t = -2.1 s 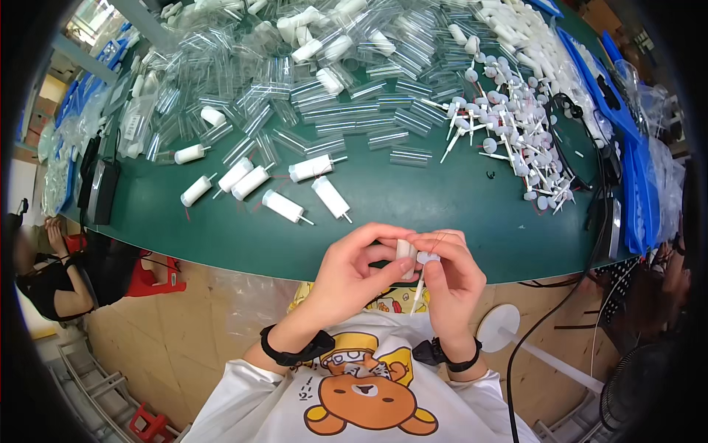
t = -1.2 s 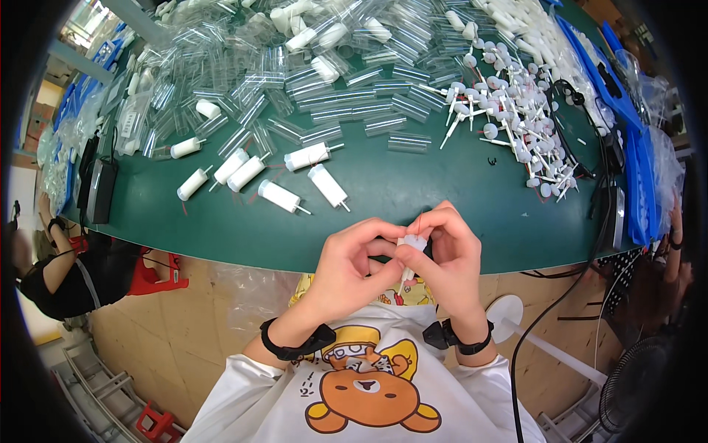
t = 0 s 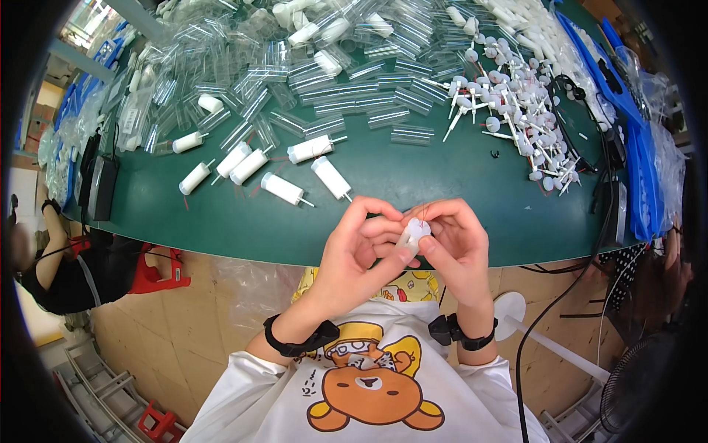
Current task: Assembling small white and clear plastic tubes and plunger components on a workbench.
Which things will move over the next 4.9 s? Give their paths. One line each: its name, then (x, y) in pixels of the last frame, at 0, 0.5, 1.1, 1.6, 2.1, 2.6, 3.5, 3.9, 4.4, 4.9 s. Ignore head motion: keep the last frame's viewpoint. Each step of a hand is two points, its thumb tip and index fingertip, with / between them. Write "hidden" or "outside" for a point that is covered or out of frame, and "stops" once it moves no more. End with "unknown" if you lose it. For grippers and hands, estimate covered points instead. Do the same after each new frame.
white slotted cylinder: (408, 240) (410, 239) (411, 240) (412, 243) (441, 176) (455, 191) (462, 285) (443, 301) (420, 295) (404, 297)
white capped plunger with red wires: (416, 235) (418, 232) (421, 234) (424, 238) (453, 166) (463, 184) (474, 284) (456, 302) (434, 296) (417, 297)
clear plastic tube: (413, 135) (413, 135) (413, 135) (413, 135) (413, 135) (422, 182) (403, 289) (402, 305) (406, 297) (400, 298)
left hand: (408, 252)/(398, 216) (413, 256)/(402, 223) (411, 257)/(405, 229) (407, 257)/(405, 234) (403, 251)/(413, 235) (394, 237)/(401, 212) (407, 306)/(417, 262) (425, 323)/(425, 288) (418, 312)/(403, 289) (414, 307)/(407, 281)
right hand: (418, 242)/(420, 213) (433, 230)/(421, 205) (422, 242)/(427, 214) (407, 252)/(408, 225) (436, 163)/(437, 158) (441, 185)/(447, 179) (454, 309)/(469, 270) (431, 323)/(447, 294) (410, 311)/(424, 286) (392, 308)/(402, 279)

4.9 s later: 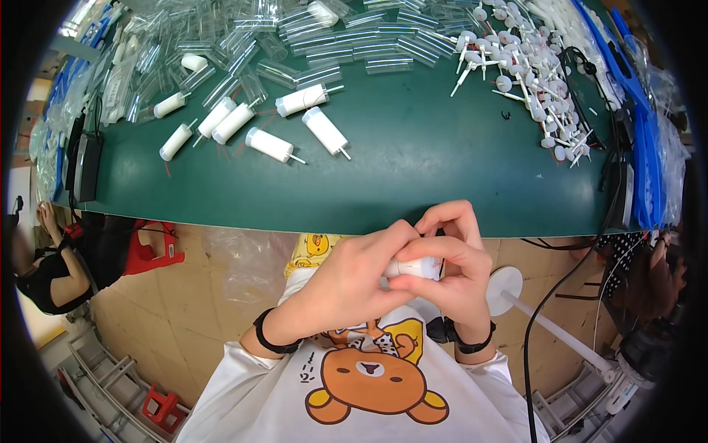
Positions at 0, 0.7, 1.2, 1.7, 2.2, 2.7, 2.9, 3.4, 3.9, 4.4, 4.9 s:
white slotted cylinder: (407, 268) (416, 261) (413, 260) (408, 251) (392, 267) (378, 279) (383, 274) (375, 262) (375, 259) (372, 259) (369, 262)
white capped plunger with red wires: (423, 268) (422, 250) (420, 251) (413, 245) (398, 258) (386, 268) (385, 262) (377, 253) (376, 251) (374, 251) (370, 256)
clear plastic tube: (403, 269) (415, 263) (412, 261) (408, 253) (392, 267) (378, 279) (383, 275) (375, 263) (375, 259) (373, 257) (369, 259)
left hand: (418, 280)/(411, 250) (406, 257)/(436, 251) (403, 254)/(434, 245) (402, 253)/(426, 235) (387, 238)/(410, 240) (383, 257)/(405, 254) (390, 264)/(411, 258) (383, 264)/(396, 258) (383, 260)/(395, 258) stops
right hand: (393, 281)/(406, 248) (435, 254)/(437, 242) (419, 260)/(436, 246) (417, 258)/(431, 245) (406, 274)/(408, 254) (413, 286)/(417, 272) (417, 282)/(424, 270) (362, 307)/(370, 250) (356, 288)/(363, 239) (351, 281)/(360, 246) (344, 283)/(355, 261)

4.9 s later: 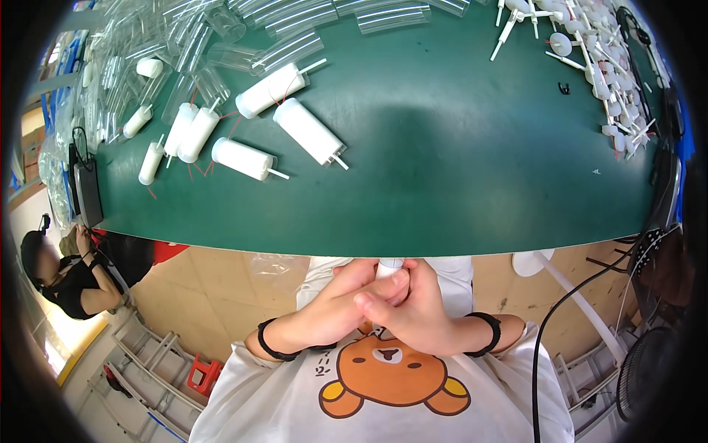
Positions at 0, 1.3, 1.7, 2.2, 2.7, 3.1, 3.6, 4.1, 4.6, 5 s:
white slotted cylinder: (387, 271) (389, 264) (394, 280) (381, 281) (378, 271) (385, 272) (385, 273) (385, 274) (380, 289) (376, 302)
white capped plunger with red wires: (389, 264) (389, 254) (394, 267) (382, 267) (380, 259) (385, 263) (389, 268) (385, 264) (385, 258) (380, 289)
clear plastic tube: (387, 271) (389, 264) (394, 281) (381, 282) (378, 272) (385, 272) (385, 273) (385, 274) (380, 289) (376, 303)
left hand: (401, 269)/(416, 269) (409, 261)/(410, 241) (396, 276)/(407, 251) (390, 291)/(400, 287) (389, 276)/(395, 281) (402, 268)/(402, 278) (411, 272)/(417, 278) (401, 270)/(404, 283) (394, 264)/(401, 276) (386, 319)/(400, 297)
right hand: (358, 300)/(373, 264) (368, 295)/(369, 248) (373, 313)/(376, 256) (367, 325)/(365, 261) (359, 303)/(360, 246) (373, 286)/(368, 248) (386, 295)/(373, 258) (371, 288)/(361, 258) (359, 266)/(356, 244) (342, 327)/(355, 267)

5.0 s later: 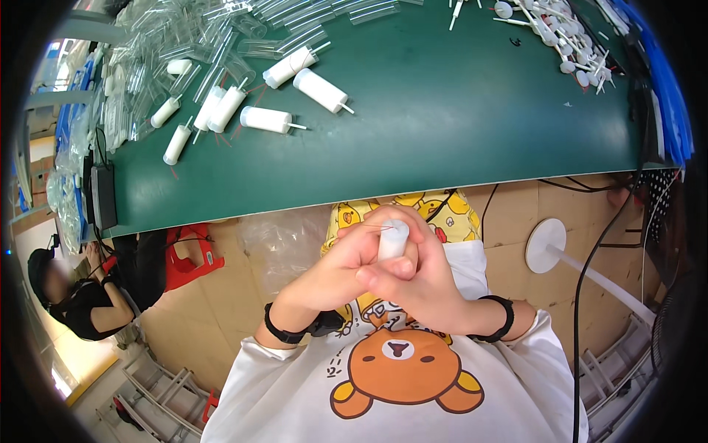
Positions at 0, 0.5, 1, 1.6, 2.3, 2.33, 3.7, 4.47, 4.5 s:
white slotted cylinder: (392, 247) (382, 285) (392, 257) (391, 237) (401, 224) (401, 224) (406, 308) (406, 258) (406, 258)
white capped plunger with red wires: (394, 233) (386, 269) (390, 242) (389, 222) (395, 213) (395, 213) (411, 290) (389, 260) (389, 260)
clear plastic tube: (392, 248) (382, 287) (392, 258) (391, 238) (401, 224) (401, 224) (406, 308) (409, 258) (408, 258)
left hand: (404, 260)/(414, 241) (360, 260)/(434, 273) (373, 240)/(428, 248) (376, 236)/(411, 237) (394, 222)/(413, 226) (393, 220)/(413, 225) (366, 278)/(437, 269) (391, 298)/(389, 239) (391, 298)/(388, 239)
right hand: (360, 275)/(368, 220) (441, 212)/(361, 220) (439, 214)/(400, 189) (373, 261)/(377, 207) (378, 245)/(376, 217) (378, 245)/(375, 215) (408, 315)/(434, 266) (439, 271)/(449, 247) (439, 269)/(448, 246)

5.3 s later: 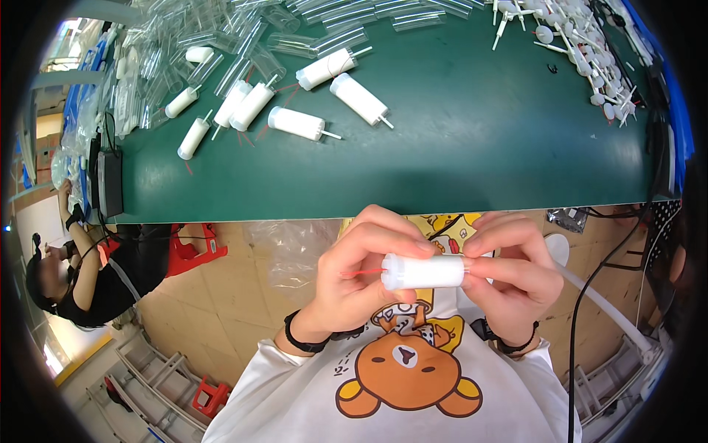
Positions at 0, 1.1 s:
white slotted cylinder: (429, 272) (392, 79)
white capped plunger with red wires: (414, 272) (388, 72)
clear plastic tube: (431, 272) (394, 80)
left hand: (420, 303)/(421, 252) (400, 239)/(403, 192)
right hand: (454, 280)/(463, 263) (448, 152)/(452, 135)

